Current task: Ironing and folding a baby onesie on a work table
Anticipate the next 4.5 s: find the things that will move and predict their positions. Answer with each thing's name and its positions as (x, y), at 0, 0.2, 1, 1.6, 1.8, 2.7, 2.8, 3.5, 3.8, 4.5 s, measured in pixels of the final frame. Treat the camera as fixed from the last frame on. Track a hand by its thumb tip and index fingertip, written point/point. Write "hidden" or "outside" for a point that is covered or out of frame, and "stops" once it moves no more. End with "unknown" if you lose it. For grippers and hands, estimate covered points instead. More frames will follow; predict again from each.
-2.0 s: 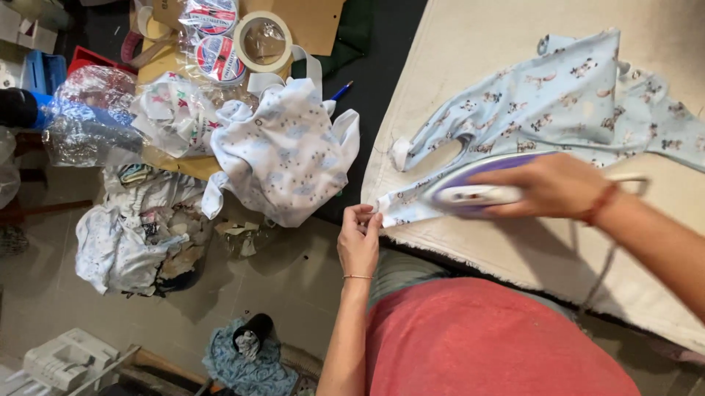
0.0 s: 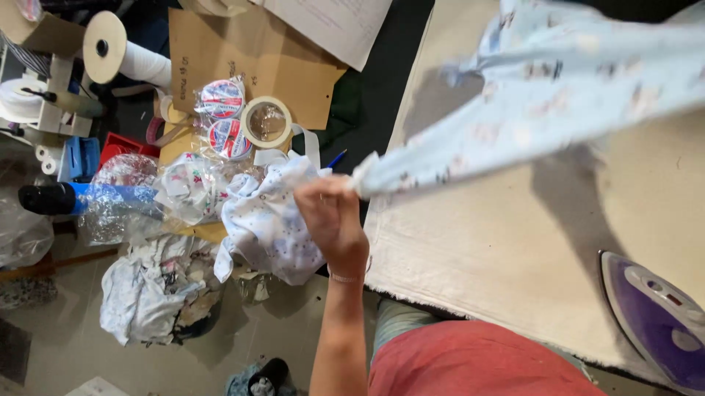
light blue animal-print baby onesie: (573, 82) (581, 117) (547, 166) (536, 168) (527, 171) (519, 162) (518, 160) (522, 170) (529, 167) (543, 171)
purple and white clothes iron: (659, 319) (659, 319) (659, 319) (659, 319) (659, 319) (486, 238) (480, 252) (451, 262) (455, 263) (476, 256)
left hand: (350, 187)/(341, 185) (378, 238)/(383, 235) (385, 255)/(385, 262) (402, 258)/(395, 269) (397, 259)/(393, 269) (389, 265)/(390, 260) (389, 265)/(388, 258) (384, 265)/(379, 263) stops

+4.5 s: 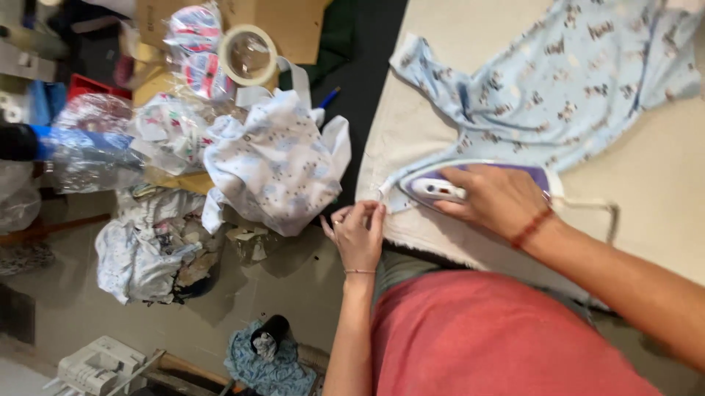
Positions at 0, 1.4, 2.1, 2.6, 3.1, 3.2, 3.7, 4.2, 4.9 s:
light blue animal-print baby onesie: (556, 93) (589, 73) (566, 98) (640, 36) (579, 172) (561, 181) (547, 183) (543, 176) (557, 144)
purple and white clothes iron: (479, 187) outside outside outside outside outside hidden hidden hidden
left hand: (382, 206)/(377, 208) (449, 171)/(439, 158) (428, 230)/(408, 232) (398, 50)/(426, 31) (378, 199)/(367, 187) (370, 206)/(359, 197) (364, 219)/(349, 197) (446, 102)/(437, 94) (341, 103)/(360, 90)
right hand: (438, 206)/(440, 176) outside (659, 55)/outside outside outside (698, 327)/(668, 301) (616, 309)/(639, 290) (631, 96)/(648, 92) (636, 114)/(630, 101)

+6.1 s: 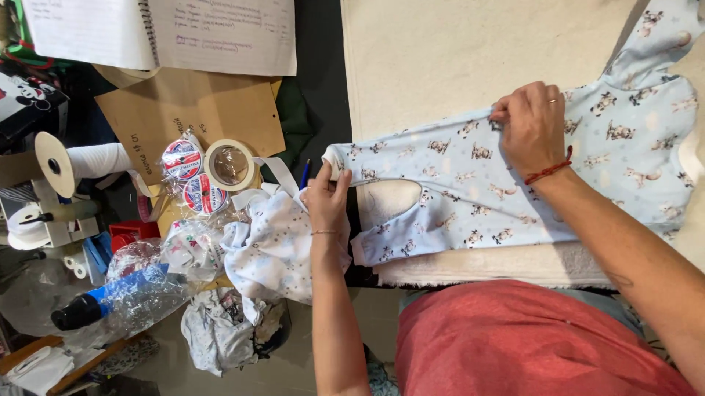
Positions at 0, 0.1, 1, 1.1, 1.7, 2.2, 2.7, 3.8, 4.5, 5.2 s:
light blue animal-print baby onesie: (523, 181) (525, 182) (535, 188) (536, 185) (547, 184) (529, 191) (521, 176) (519, 184) (546, 195) (555, 192)
purple and white clothes iron: hidden hidden hidden hidden hidden outside (533, 235) (554, 234) outside outside
left hand: (346, 171)/(336, 168) (348, 167)/(329, 159) (485, 211)/(493, 206) (527, 192)/(530, 158) (463, 139)/(452, 117) (377, 150)/(367, 135) (380, 155)/(366, 157) (365, 261)/(368, 263) (353, 268)/(367, 271) (406, 283)/(415, 274)
right hand: (489, 107)/(503, 115) (493, 103)/(507, 111) (538, 172)/(544, 138) (536, 180)/(546, 140) unknown

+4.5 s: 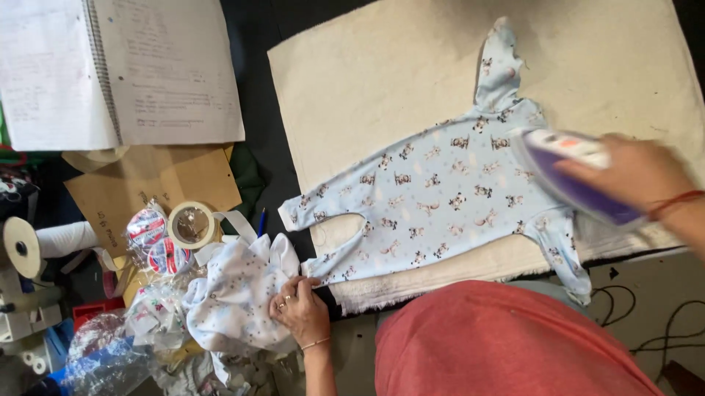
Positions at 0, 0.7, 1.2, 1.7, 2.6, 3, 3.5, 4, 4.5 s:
light blue animal-print baby onesie: (449, 189) (452, 184) (454, 188) (450, 169) (464, 158) (449, 166) (453, 170) (451, 183) (467, 172)
purple and white clothes iron: (584, 176) (619, 153) (644, 136) stops
left hand: (303, 284)/(318, 284) (352, 287)/(357, 276) (349, 271)/(349, 275) (347, 242)/(339, 244) (482, 184)/(467, 172) (411, 219)/(395, 179) (307, 198)/(305, 197) (429, 201)/(433, 180) (479, 155)/(461, 148)

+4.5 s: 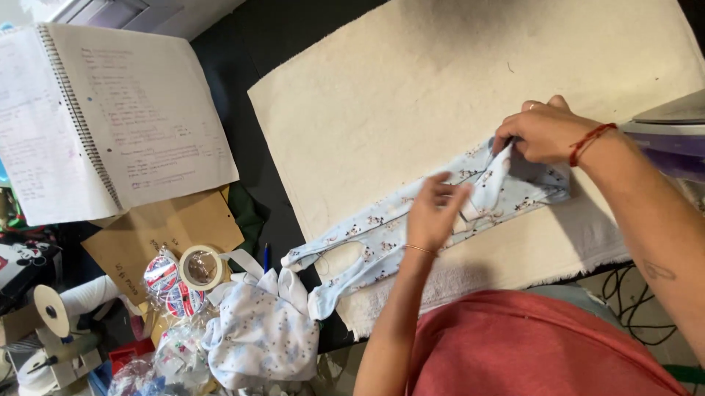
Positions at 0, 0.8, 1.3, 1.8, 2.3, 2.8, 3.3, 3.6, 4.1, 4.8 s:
light blue animal-print baby onesie: (463, 204) (456, 207) (417, 234) (398, 238) (384, 253) (383, 261) (378, 265) (378, 288) (412, 244) (442, 217)
left hand: (470, 192)/(454, 178) (451, 187)/(447, 168) (314, 267)/(306, 258) (298, 317)/(298, 324) (314, 308)/(302, 308) (293, 332)/(291, 339) (300, 345)/(298, 338) (321, 342)/(306, 347) (441, 285)/(428, 260) (393, 253)/(366, 226)
right hand: (516, 150)/(495, 159) (478, 162)/(485, 156) (398, 225)/(399, 216) (293, 278)/(286, 259) (300, 276)/(293, 268) (308, 262)/(305, 251) (284, 289)/(275, 274) (291, 294)/(283, 289) (419, 223)/(411, 220) (413, 227)/(394, 212)

